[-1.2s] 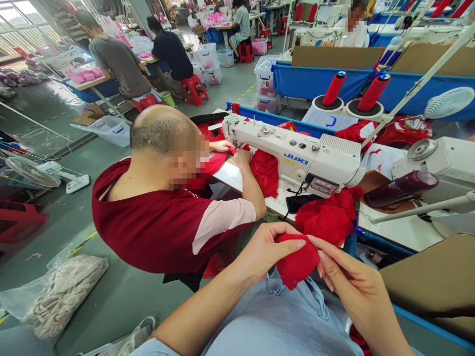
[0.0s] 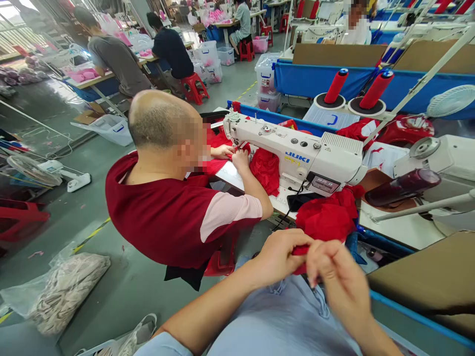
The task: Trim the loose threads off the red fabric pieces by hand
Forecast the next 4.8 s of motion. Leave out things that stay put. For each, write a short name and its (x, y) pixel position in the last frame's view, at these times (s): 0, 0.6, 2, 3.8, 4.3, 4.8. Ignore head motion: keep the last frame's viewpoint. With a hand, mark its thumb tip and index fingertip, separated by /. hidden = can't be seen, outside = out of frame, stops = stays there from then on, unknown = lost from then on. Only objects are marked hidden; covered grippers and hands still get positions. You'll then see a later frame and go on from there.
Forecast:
red fabric piece: (301, 257) (316, 264) (316, 260) hidden hidden (292, 258)
left hand: (319, 261)/(321, 255) (304, 258)/(290, 260) (312, 266)/(303, 275) (260, 128)/(266, 149) unknown
right hand: (319, 253)/(315, 270) (418, 243)/(418, 267) (348, 236)/(363, 267) unknown

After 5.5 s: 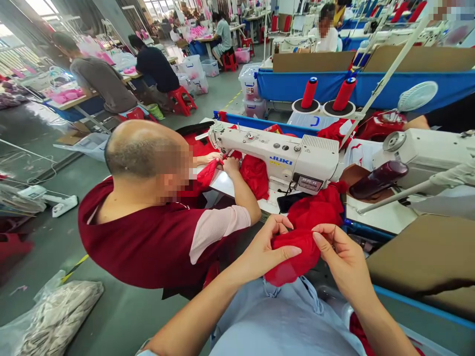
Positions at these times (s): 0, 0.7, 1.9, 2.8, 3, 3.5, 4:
red fabric piece: (294, 257) (294, 242) (283, 252) (280, 260) stops
left hand: (301, 246)/(294, 232) (278, 224)/(279, 231) (300, 231)/(297, 235) (299, 239)/(299, 244) (299, 239)/(300, 245) (297, 240)/(297, 247) (296, 239)/(301, 249)
right hand: (312, 233)/(309, 235) (310, 234)/(312, 247) (312, 247)/(294, 230) (309, 252)/(289, 236) (311, 255)/(289, 238) (299, 249)/(291, 238) (301, 250)/(290, 239)

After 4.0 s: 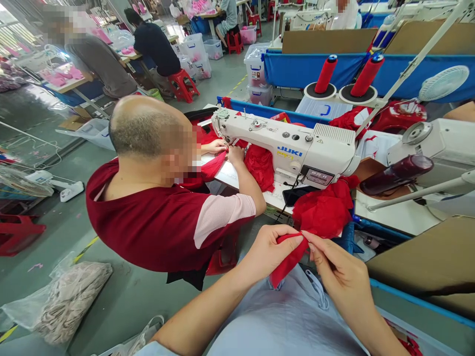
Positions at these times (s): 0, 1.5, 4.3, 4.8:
red fabric piece: (288, 258) (299, 261) (328, 243) (303, 254)
left hand: (308, 238)/(312, 248) (296, 255)/(302, 259) unknown
right hand: (312, 250)/(300, 237) (321, 266)/(314, 267) (353, 240)/(339, 245) (336, 250)/(334, 248)

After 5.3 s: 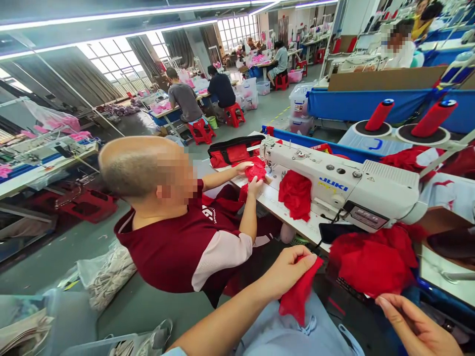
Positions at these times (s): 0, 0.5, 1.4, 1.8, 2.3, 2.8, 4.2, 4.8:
red fabric piece: (300, 293) (331, 311) (324, 297) (321, 287) (321, 283) (322, 282) (321, 272) (320, 276)
left hand: (321, 256)/(313, 269) (344, 294)/(339, 301) (328, 264)/(323, 275) (337, 273)/(335, 277) (326, 258)/(323, 274) (332, 263)/(329, 270) (317, 250)/(316, 262) (316, 252)/(310, 262)
right hand: (378, 301)/(372, 296) (350, 300)/(348, 305) (353, 284)/(349, 288) (355, 277)/(345, 269) (345, 275)/(339, 277) (346, 275)/(342, 269) (340, 265)/(339, 276) (343, 266)/(340, 281)

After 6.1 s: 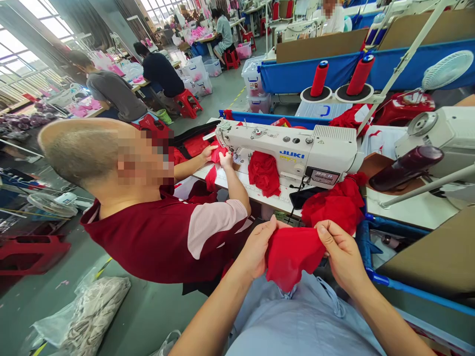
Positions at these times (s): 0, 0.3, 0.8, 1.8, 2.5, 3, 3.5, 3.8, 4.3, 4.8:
red fabric piece: (293, 255) (295, 252) (292, 260) (287, 254) (294, 254) (285, 252) (284, 244) (288, 239) (293, 228) (291, 238)
left hand: (278, 215)/(291, 232) (294, 232)/(295, 232) (300, 239)/(297, 239) (301, 237)/(299, 235) (290, 223)/(287, 239) (285, 220)/(287, 233) (278, 219)/(276, 224) (280, 224)/(273, 223) (272, 225)/(272, 230) (279, 221)/(278, 233)
right hand: (319, 226)/(316, 237) (320, 227)/(318, 238) (321, 231)/(317, 234) (312, 236)/(309, 244) (315, 231)/(314, 248) (304, 228)/(297, 227) (302, 233)/(304, 235) (310, 231)/(312, 232) (318, 229)/(313, 229) (315, 227)/(313, 231)

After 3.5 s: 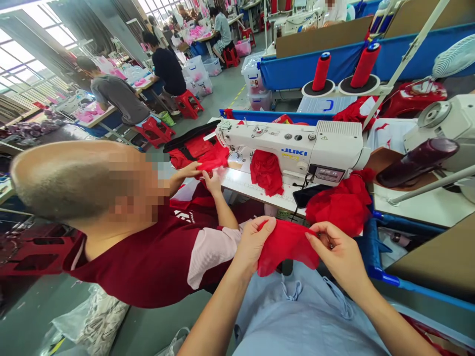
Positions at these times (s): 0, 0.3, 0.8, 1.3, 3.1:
red fabric piece: (288, 245) (291, 239) (296, 229) (295, 239) (431, 71)
left hand: (281, 220)/(279, 225) (283, 225)/(276, 224) (275, 226)/(275, 231) (282, 222)/(281, 234) (457, 40)/(446, 48)
right hand: (307, 233)/(308, 235) (315, 231)/(317, 232) (323, 229)/(318, 229) (320, 227)/(318, 231) unknown

